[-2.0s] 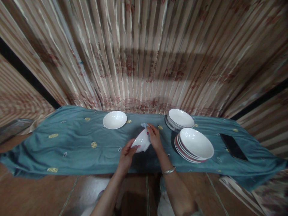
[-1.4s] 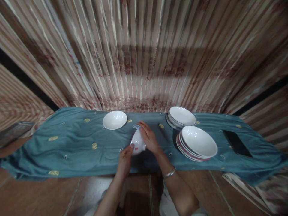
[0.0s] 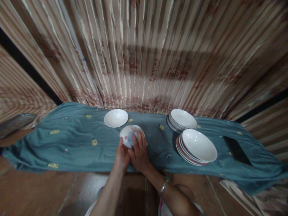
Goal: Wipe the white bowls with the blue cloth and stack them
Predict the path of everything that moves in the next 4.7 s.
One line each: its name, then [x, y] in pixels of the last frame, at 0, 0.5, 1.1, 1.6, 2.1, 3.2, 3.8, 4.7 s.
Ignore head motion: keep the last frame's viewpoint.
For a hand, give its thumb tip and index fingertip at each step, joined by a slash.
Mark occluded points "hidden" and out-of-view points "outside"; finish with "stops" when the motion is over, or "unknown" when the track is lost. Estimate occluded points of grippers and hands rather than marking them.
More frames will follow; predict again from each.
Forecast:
white bowl with red rim and red pattern: [131, 135] [137, 132] [141, 141] [143, 139] [138, 136] [134, 133] [136, 135] [139, 140]
small blue cloth: [132, 138] [130, 137] [142, 127] [152, 129] [145, 147] [139, 150] [144, 143] [151, 134]
left hand: [123, 136]/[128, 132] [128, 137]/[132, 135] [140, 141]/[141, 141] [136, 140]/[139, 140] [131, 138]/[135, 136] [137, 142]/[140, 143] [141, 147]/[143, 147] [136, 149]/[131, 139]
right hand: [131, 148]/[133, 134] [130, 146]/[128, 134] [145, 131]/[141, 124] [153, 126]/[148, 127] [145, 131]/[139, 132] [134, 144]/[132, 143] unknown

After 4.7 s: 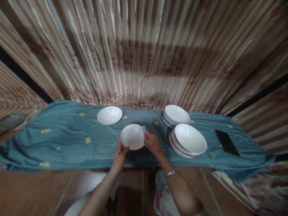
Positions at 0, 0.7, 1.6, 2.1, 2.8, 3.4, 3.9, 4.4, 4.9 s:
white bowl with red rim and red pattern: [133, 137] [136, 139] [138, 134] [138, 137] [139, 138] [130, 128] [131, 125] [171, 123] [195, 133]
small blue cloth: [144, 130] [134, 125] [132, 146] [143, 136] [142, 127] [141, 140] [146, 143] [198, 130] hidden
left hand: [129, 145]/[125, 136] [136, 146]/[129, 134] [130, 142]/[128, 134] [134, 142]/[129, 133] [135, 143]/[129, 133] [128, 136]/[119, 128] [127, 135]/[122, 128] [163, 134]/[156, 125] [189, 139]/[182, 129]
right hand: [144, 134]/[142, 130] [135, 128]/[133, 121] [135, 148]/[128, 147] [148, 140]/[142, 134] [145, 130]/[142, 123] [140, 134]/[139, 138] [147, 134]/[143, 135] [195, 126]/[189, 121] [214, 136]/[208, 134]

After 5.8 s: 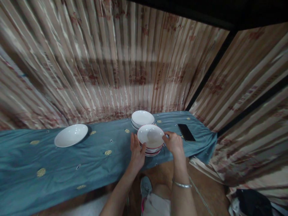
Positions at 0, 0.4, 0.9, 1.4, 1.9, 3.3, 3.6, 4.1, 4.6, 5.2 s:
white bowl: [71, 136] [71, 136] [71, 136] [71, 137] [90, 153] [97, 151] [99, 150] stops
small blue cloth: hidden [172, 134] [107, 156] [98, 158] [109, 145] [103, 144] [101, 154] [94, 149] [102, 145] [95, 151]
left hand: [144, 143]/[136, 134] [139, 147]/[132, 138] [84, 151]/[81, 150] [78, 144]/[71, 141] [90, 165]/[84, 156] [96, 162]/[92, 154] [95, 162]/[92, 153] stops
right hand: [164, 136]/[162, 135] [165, 130]/[165, 128] [101, 158]/[102, 159] [101, 156]/[95, 153] [109, 143]/[110, 137] [104, 151]/[99, 144] [106, 156]/[101, 159] [95, 153]/[91, 148] [105, 154]/[102, 149] [96, 156]/[91, 151]

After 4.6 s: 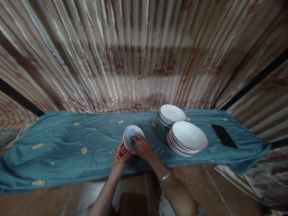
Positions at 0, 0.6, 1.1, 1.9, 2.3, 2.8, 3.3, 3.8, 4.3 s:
white bowl: [134, 139] [134, 139] [135, 140] [135, 140] [136, 138] [136, 139] [136, 139] [136, 138] [138, 143]
small blue cloth: [132, 134] [129, 140] [133, 130] [141, 142] [132, 146] [131, 137] [140, 139] [131, 144] [138, 135]
left hand: [131, 149]/[124, 139] [130, 149]/[124, 139] [134, 152]/[128, 140] [132, 149]/[126, 139] [132, 148]/[127, 138] [132, 149]/[127, 138] [132, 147]/[125, 138] [132, 148]/[125, 138] [137, 152]/[130, 138]
right hand: [135, 143]/[131, 138] [130, 144]/[125, 139] [134, 138]/[132, 128] [143, 148]/[139, 148] [134, 147]/[127, 145] [135, 142]/[129, 135] [140, 146]/[136, 144] [130, 145]/[126, 143] [139, 128]/[137, 131]

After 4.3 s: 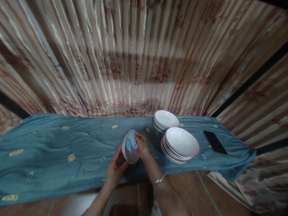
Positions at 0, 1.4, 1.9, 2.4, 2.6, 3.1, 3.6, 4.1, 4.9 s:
small blue cloth: [131, 140] [131, 161] [128, 160] [123, 148] [129, 148] [125, 157] [123, 150] [122, 144] [131, 143]
left hand: [129, 159]/[123, 144] [121, 156]/[118, 150] [122, 154]/[119, 148] [122, 155]/[119, 149] [123, 155]/[119, 149] [122, 154]/[117, 145] [123, 152]/[118, 144] [123, 154]/[119, 144] [124, 157]/[119, 146]
right hand: [132, 133]/[131, 136] [132, 160]/[127, 161] [129, 160]/[125, 163] [126, 154]/[123, 142] [132, 153]/[127, 147] [130, 159]/[126, 162] [125, 153]/[122, 143] [126, 148]/[121, 137] [138, 147]/[136, 136]

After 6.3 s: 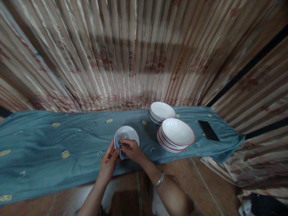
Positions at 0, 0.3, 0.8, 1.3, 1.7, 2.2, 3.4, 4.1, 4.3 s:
small blue cloth: [119, 144] [119, 140] [127, 140] [123, 153] [123, 142] [126, 136] [120, 143] [124, 151] [125, 151]
right hand: [121, 147]/[115, 145] [122, 146]/[116, 137] [130, 146]/[125, 143] [123, 153]/[120, 153] [122, 141]/[121, 139] [129, 132]/[126, 131] [123, 146]/[116, 142] [126, 151]/[124, 156] [122, 150]/[117, 150]

